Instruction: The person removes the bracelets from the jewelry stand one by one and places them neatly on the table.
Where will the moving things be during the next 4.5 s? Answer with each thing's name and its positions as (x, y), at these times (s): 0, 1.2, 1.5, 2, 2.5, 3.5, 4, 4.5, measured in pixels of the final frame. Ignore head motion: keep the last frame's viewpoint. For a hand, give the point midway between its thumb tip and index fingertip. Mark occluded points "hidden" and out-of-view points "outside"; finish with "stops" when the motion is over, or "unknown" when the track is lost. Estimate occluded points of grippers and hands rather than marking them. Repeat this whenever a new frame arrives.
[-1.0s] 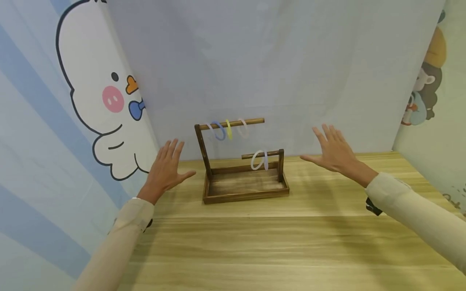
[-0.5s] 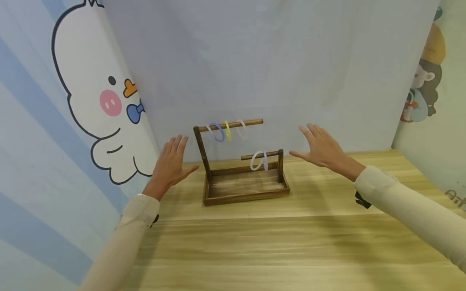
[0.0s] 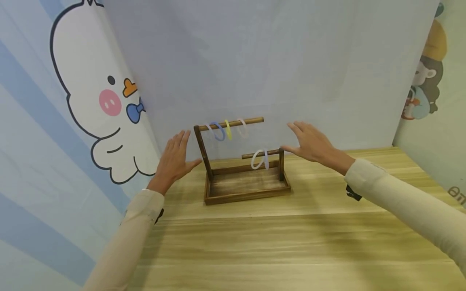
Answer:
pale pink bracelet: (242, 129) (242, 129) (242, 129) (242, 129) (242, 129) (248, 129) (254, 128) (264, 126)
left hand: (195, 146) (200, 135) stops
right hand: (280, 136) (252, 135) (247, 133) (242, 133) (241, 132) (246, 129) (254, 129) (263, 127)

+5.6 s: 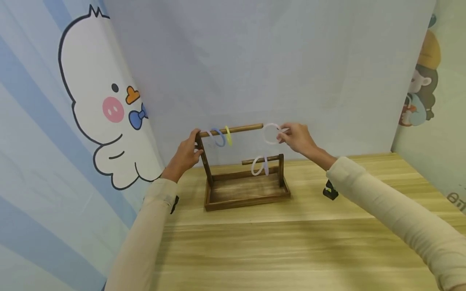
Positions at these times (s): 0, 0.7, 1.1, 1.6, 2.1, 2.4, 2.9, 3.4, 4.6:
pale pink bracelet: (272, 133) (251, 144) (237, 155) (226, 170) (218, 185) (217, 195) (220, 205) (221, 212) (221, 218)
right hand: (272, 133) (254, 142) (241, 151) (229, 164) (221, 179) (220, 186) (222, 196) (221, 202) (221, 204)

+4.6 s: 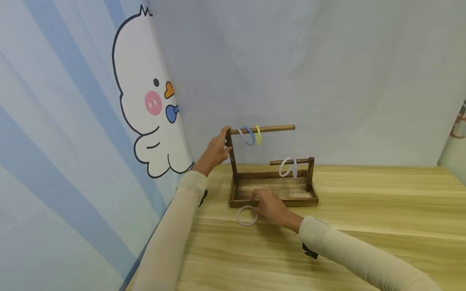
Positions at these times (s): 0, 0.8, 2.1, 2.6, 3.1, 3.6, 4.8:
right hand: (247, 202) (247, 201) (253, 171) (257, 155) (256, 144) (253, 140) (256, 137)

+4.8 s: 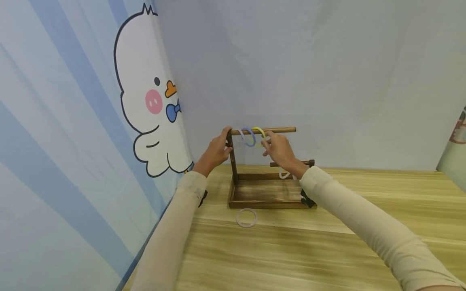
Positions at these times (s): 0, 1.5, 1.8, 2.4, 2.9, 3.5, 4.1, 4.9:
yellow bracelet: (258, 137) (274, 138) (278, 137) (287, 137) (292, 137) (301, 135) (300, 144) (279, 166)
right hand: (257, 139) (273, 139) (277, 139) (285, 139) (291, 138) (300, 138) (300, 144) (281, 164)

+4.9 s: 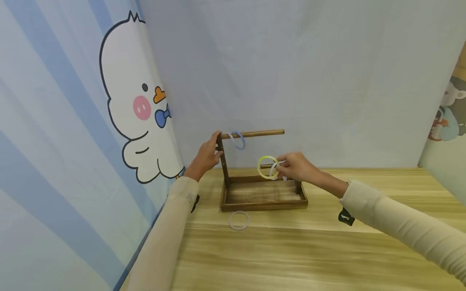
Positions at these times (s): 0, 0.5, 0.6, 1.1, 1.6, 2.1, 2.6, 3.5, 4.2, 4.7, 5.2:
yellow bracelet: (268, 167) (260, 184) (260, 189) (258, 203) (258, 209) (257, 214) (256, 218) stops
right hand: (270, 166) (263, 180) (262, 183) (258, 196) (258, 204) (257, 204) (257, 208) (254, 201) (250, 175) (247, 161) (243, 156)

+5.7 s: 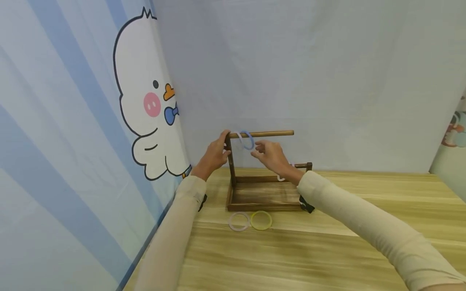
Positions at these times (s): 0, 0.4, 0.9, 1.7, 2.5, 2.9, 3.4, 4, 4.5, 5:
blue bracelet: (247, 140) (247, 140) (247, 140) (254, 141) (269, 141) (275, 141) (281, 141) (287, 141) (292, 141) (300, 143)
right hand: (249, 148) (247, 144) (246, 142) (254, 143) (268, 143) (274, 143) (280, 143) (286, 142) (290, 143) (298, 145)

